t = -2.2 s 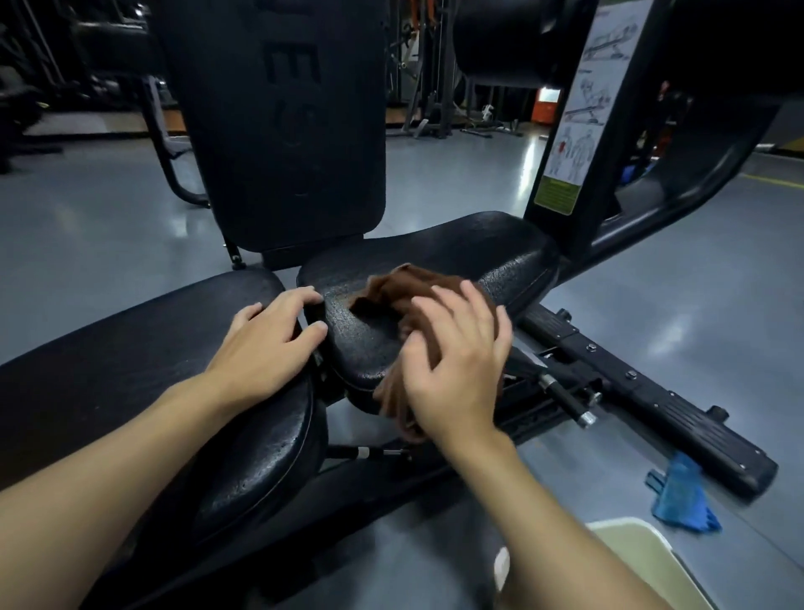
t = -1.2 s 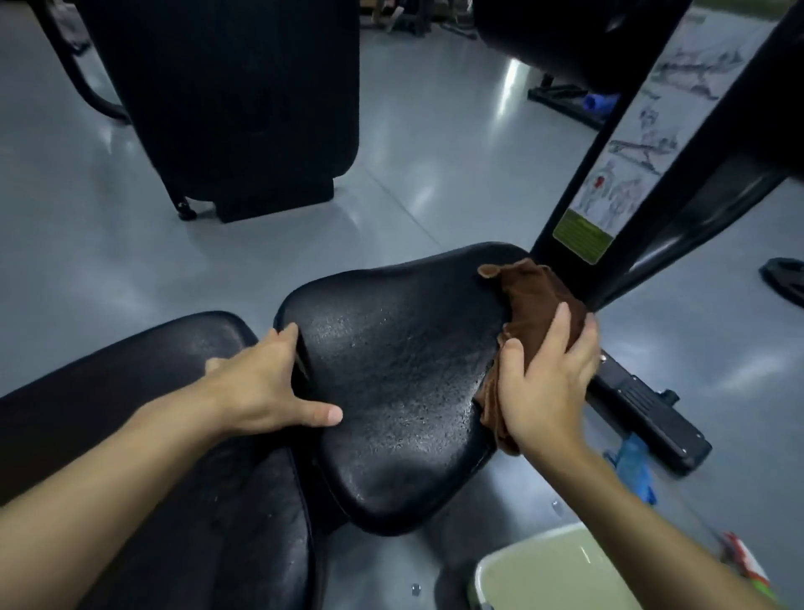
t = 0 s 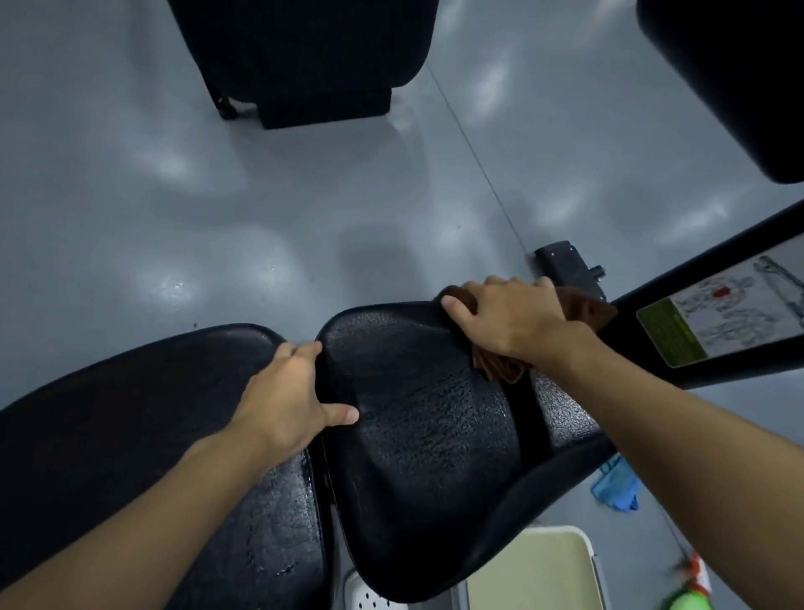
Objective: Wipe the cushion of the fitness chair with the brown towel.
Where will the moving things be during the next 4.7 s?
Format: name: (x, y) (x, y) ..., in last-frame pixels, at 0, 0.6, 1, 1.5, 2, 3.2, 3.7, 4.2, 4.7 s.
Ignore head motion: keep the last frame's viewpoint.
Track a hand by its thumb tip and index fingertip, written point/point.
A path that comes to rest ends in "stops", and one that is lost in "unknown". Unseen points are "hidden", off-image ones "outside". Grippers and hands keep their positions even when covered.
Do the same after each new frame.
brown towel: (515, 327) (401, 330) (366, 332) (359, 379) (391, 481) (493, 546) outside (244, 562) (237, 544)
left hand: (361, 417)/(316, 339) (324, 403)/(327, 359) (273, 450)/(274, 401) (293, 465)/(272, 395) (294, 463)/(281, 408) (399, 602)/(378, 484) outside/(78, 573) (143, 570)/(133, 514) (155, 569)/(148, 490)
right hand: (447, 295)/(467, 295) (344, 326)/(346, 303) (291, 403)/(309, 385) (294, 445)/(320, 416) (312, 533)/(335, 477) (496, 550)/(496, 567) outside (224, 581)/(195, 544) (213, 562)/(282, 502)

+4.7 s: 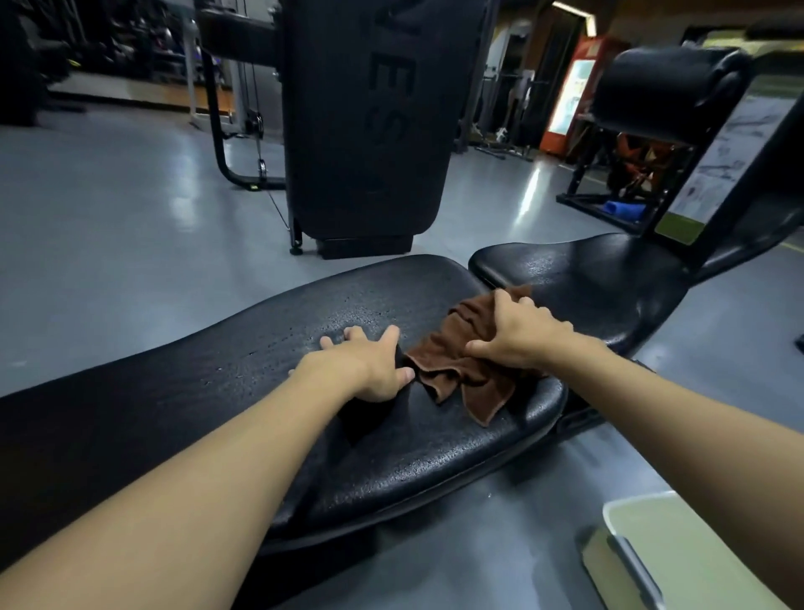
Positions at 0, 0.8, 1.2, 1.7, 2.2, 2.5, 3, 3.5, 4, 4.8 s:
brown towel: (467, 350) (488, 324) (470, 322) (406, 256) (485, 338) (513, 375) (401, 268) (409, 300) (469, 391) (365, 271)
left hand: (409, 369)/(389, 325) (401, 375)/(385, 335) (413, 362)/(391, 314) (411, 362)/(392, 315) (407, 363)/(386, 315) (402, 366)/(375, 314) (396, 371)/(373, 316) (390, 373)/(367, 315) (379, 372)/(352, 314) (366, 384)/(341, 324)
right hand: (462, 345)/(499, 306) (473, 344)/(462, 311) (472, 346)/(452, 318) (400, 263)/(394, 256) (492, 368)/(469, 347) (519, 408)/(485, 359) (380, 279)/(373, 271) (402, 318)/(392, 308) (481, 427)/(448, 387) (354, 286)/(352, 270)

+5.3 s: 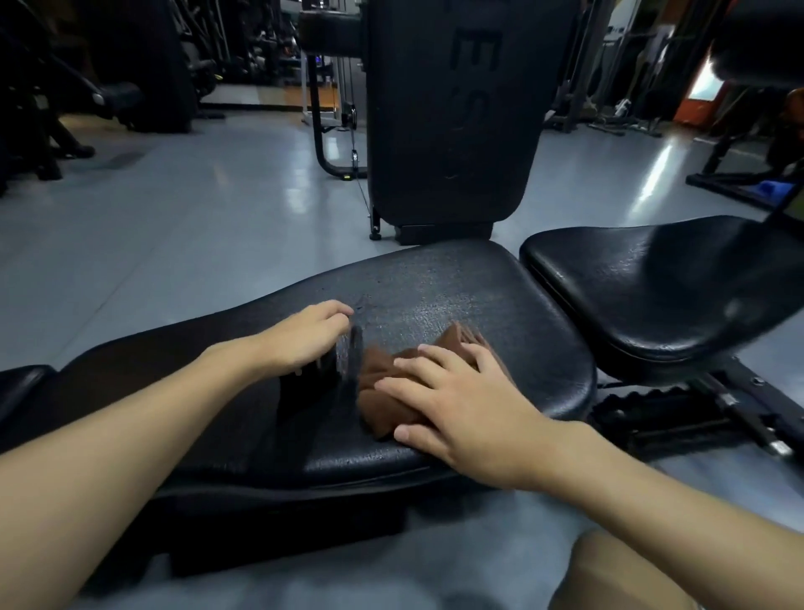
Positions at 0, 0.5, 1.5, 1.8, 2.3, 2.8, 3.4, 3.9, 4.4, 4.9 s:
brown towel: (408, 384) (446, 399) (383, 288) (385, 374) (368, 384) (343, 275) (327, 413) (305, 360) (286, 293) (260, 422)
left hand: (346, 325)/(357, 323) (482, 429)/(469, 368) (397, 287)/(395, 261) (402, 379)/(408, 330) (391, 388)/(399, 341) (357, 272)/(357, 253) (353, 445)/(353, 382) (318, 365)/(327, 328) (300, 298)/(304, 278) (270, 441)/(285, 388)
right hand: (393, 431)/(378, 389) (476, 305)/(468, 312) (442, 308)/(436, 295) (443, 311)/(437, 295) (401, 303)/(394, 299) (394, 310)/(391, 293) (391, 314)/(394, 300) (348, 333)/(340, 313) (339, 336)/(335, 313) (324, 346)/(313, 336)

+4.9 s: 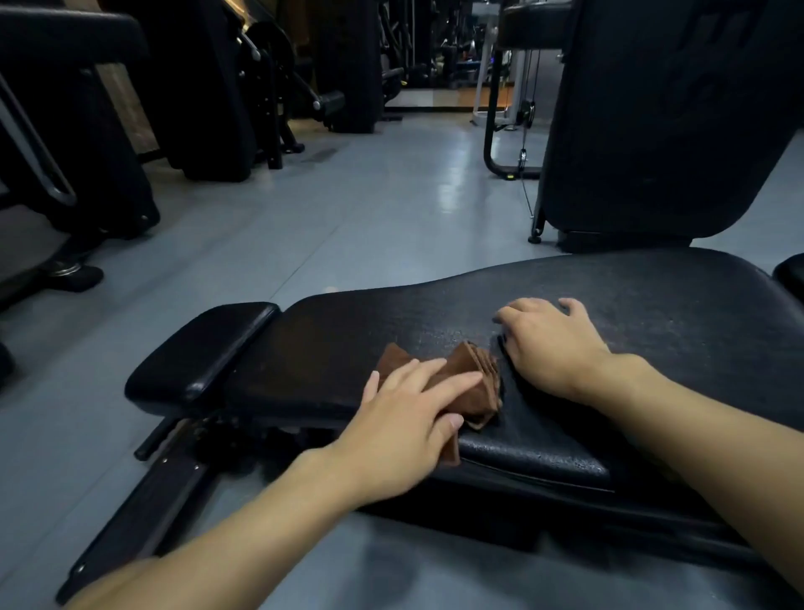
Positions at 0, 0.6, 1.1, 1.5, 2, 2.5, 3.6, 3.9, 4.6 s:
brown towel: (450, 390) (428, 304) (420, 304) (393, 377) (398, 288) (372, 340) (351, 319) (315, 379) (334, 293)
left hand: (457, 410)/(477, 364) (435, 309)/(446, 284) (425, 312)/(441, 289) (398, 395)/(421, 355) (402, 292)/(413, 274) (374, 351)/(394, 322) (352, 327)/(367, 305) (311, 395)/(333, 358) (334, 300)/(346, 283)
right hand: (511, 334)/(497, 323) (468, 323)/(463, 308) (463, 323)/(460, 310) (432, 320)/(424, 303) (429, 323)/(427, 304) (427, 323)/(426, 306) (394, 330)/(393, 311) (373, 332)/(374, 316) (359, 342)/(358, 321)

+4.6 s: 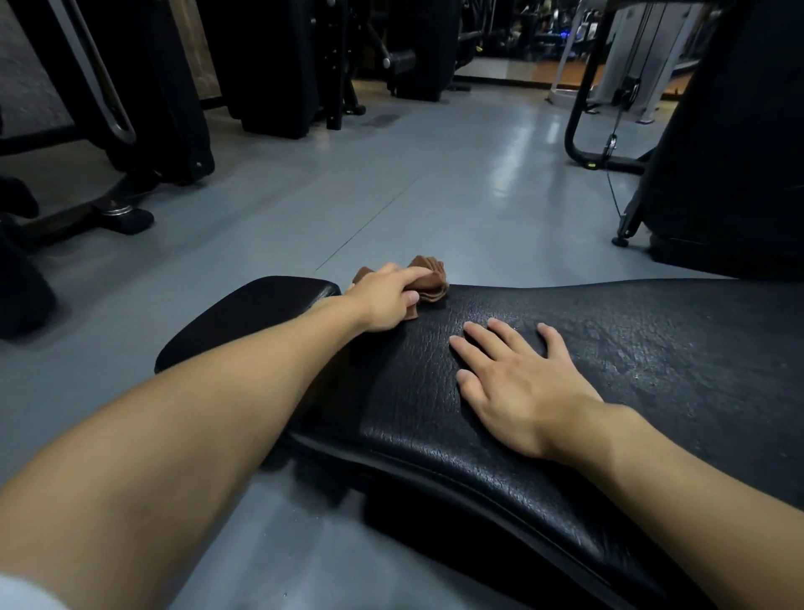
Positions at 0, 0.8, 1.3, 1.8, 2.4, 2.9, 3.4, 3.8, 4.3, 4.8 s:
brown towel: (412, 283) (389, 308) (410, 314) (379, 307) (494, 293) outside outside outside (493, 304) (353, 309)
left hand: (412, 292)/(427, 272) (382, 317)/(400, 289) (395, 315)/(396, 266) (304, 320)/(323, 298) (438, 313)/(445, 296) (728, 425)/(709, 371) (735, 439)/(711, 366) (597, 404)/(615, 357) (400, 372)/(415, 339) (296, 393)/(284, 337)
right hand: (459, 363)/(451, 330) (459, 367)/(451, 329) (458, 364)/(449, 328) (336, 323)/(341, 304) (460, 297)/(473, 285) outside outside outside (450, 310)/(469, 297) (317, 328)/(321, 303)

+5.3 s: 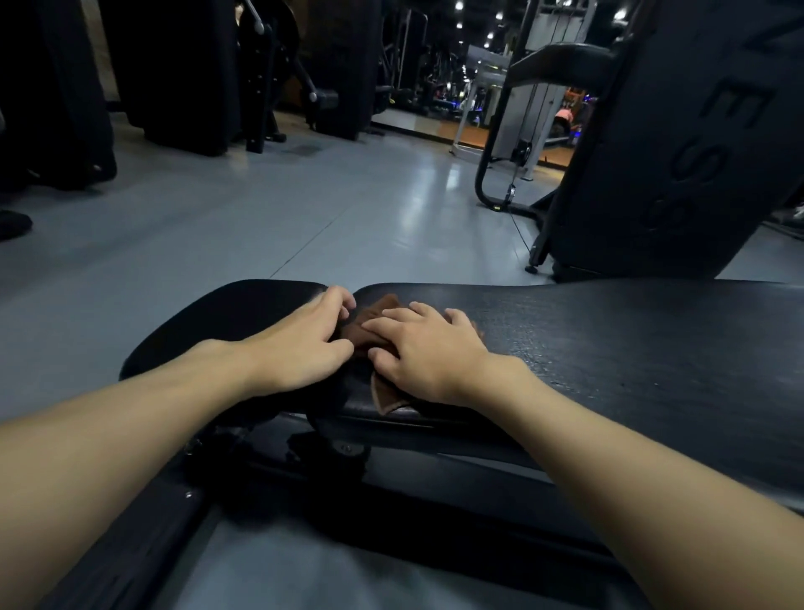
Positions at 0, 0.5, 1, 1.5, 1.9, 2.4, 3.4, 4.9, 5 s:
brown towel: (392, 342) (685, 340) outside outside (618, 372) (415, 355) outside (416, 423) (435, 422)
left hand: (348, 342)/(358, 310) (621, 379)/(598, 350) outside/(780, 387) (660, 387)/(676, 371) (466, 368)/(485, 352) (371, 298)/(371, 312) (702, 392)/(676, 392) (402, 351)/(417, 335) (454, 412)/(453, 358)
right hand: (368, 344)/(361, 317) (669, 335)/(652, 315) outside outside (569, 361)/(582, 325) (351, 358)/(371, 324) (796, 446)/(762, 409) (463, 358)/(447, 336) (518, 371)/(503, 349)

